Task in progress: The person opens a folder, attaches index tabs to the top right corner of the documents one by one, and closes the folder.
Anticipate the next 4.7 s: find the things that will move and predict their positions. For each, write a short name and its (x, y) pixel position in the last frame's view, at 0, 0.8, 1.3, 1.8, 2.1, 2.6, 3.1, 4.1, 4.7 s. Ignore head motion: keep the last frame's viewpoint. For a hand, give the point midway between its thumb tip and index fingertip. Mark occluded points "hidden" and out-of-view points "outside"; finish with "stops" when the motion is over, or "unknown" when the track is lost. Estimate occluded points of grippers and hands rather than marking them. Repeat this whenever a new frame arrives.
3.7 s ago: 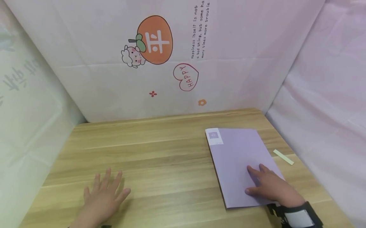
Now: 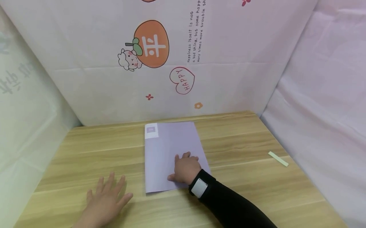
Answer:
pale green index tab pad: (278, 159) (278, 159) (277, 157) (276, 155) (274, 155) (262, 156) (252, 157) (236, 162) (238, 164)
left hand: (132, 185) (138, 187) (135, 190) (133, 192) (132, 193) (134, 194) (138, 194) (143, 192) (168, 185)
right hand: (176, 167) (196, 157) (255, 151) (277, 159) (276, 159) (264, 159) (256, 165) (240, 167) (233, 149)

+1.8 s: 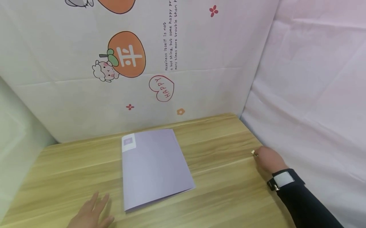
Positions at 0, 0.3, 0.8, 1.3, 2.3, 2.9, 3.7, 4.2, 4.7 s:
pale green index tab pad: (256, 154) (254, 154) (243, 155) (233, 157) (218, 164) (220, 165) (223, 167) stops
left hand: (115, 207) (114, 208) (116, 208) (120, 208) (125, 205) (151, 195) (148, 192) (145, 188) (136, 183)
right hand: (258, 157) (257, 157) (246, 159) (238, 165) (224, 169) (215, 151) (198, 163) (186, 178) (189, 181)

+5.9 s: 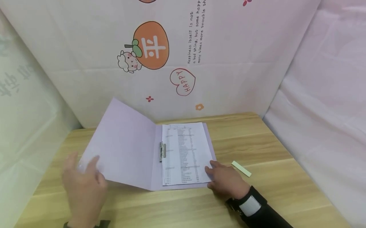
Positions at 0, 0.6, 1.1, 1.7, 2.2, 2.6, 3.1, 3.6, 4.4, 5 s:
purple document folder: (157, 154) (156, 155) (156, 155) (154, 156) (153, 158) (152, 157) (150, 157) (149, 157) (153, 157) (153, 155)
left hand: (100, 164) (152, 184) (172, 179) (173, 183) (174, 183) (173, 184) (172, 183) stops
right hand: (210, 177) (211, 177) (211, 177) (211, 178) (181, 173) (160, 157) (153, 152) (152, 145) (218, 148) (238, 164)

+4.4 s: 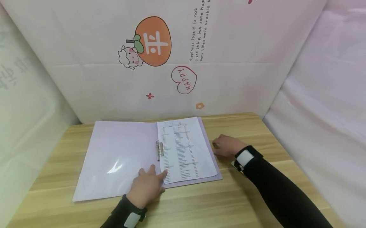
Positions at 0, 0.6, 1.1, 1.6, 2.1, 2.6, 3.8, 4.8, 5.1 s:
pale green index tab pad: (237, 167) (235, 165) (237, 168) (225, 161) (190, 165) (176, 177) (173, 177) (174, 179) (174, 181)
left hand: (170, 181) (168, 182) (169, 182) (169, 180) (184, 180) (179, 177) (177, 177) stops
right hand: (217, 148) (236, 165) (244, 170) (232, 165) (197, 169) (180, 180) (184, 178) (186, 179) (188, 178)

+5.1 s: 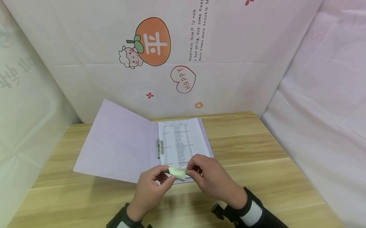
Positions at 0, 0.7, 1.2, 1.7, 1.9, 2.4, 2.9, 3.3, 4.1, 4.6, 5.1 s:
pale green index tab pad: (177, 176) (180, 190) (212, 193) (223, 194) (229, 194) (243, 192) (238, 192) stops
single pale green index tab: (179, 172) (206, 156) (226, 147) (230, 147) (231, 147) (231, 145) (229, 144) (223, 140) (195, 145) (198, 142) (197, 115)
left hand: (179, 175) (182, 182) (210, 198) (219, 205) (225, 207) (238, 205) (236, 191) (217, 153) (193, 143) (192, 144) (190, 119)
right hand: (191, 173) (217, 159) (238, 150) (241, 151) (242, 151) (242, 149) (240, 148) (233, 144) (206, 149) (199, 147) (199, 119)

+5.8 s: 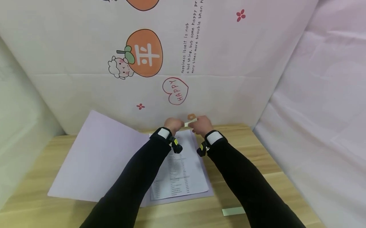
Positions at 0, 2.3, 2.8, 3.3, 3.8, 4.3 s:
single pale green index tab: (191, 122) (188, 130) (190, 131) stops
right hand: (194, 125) (196, 124) (190, 129) (205, 134) (199, 161) (200, 164)

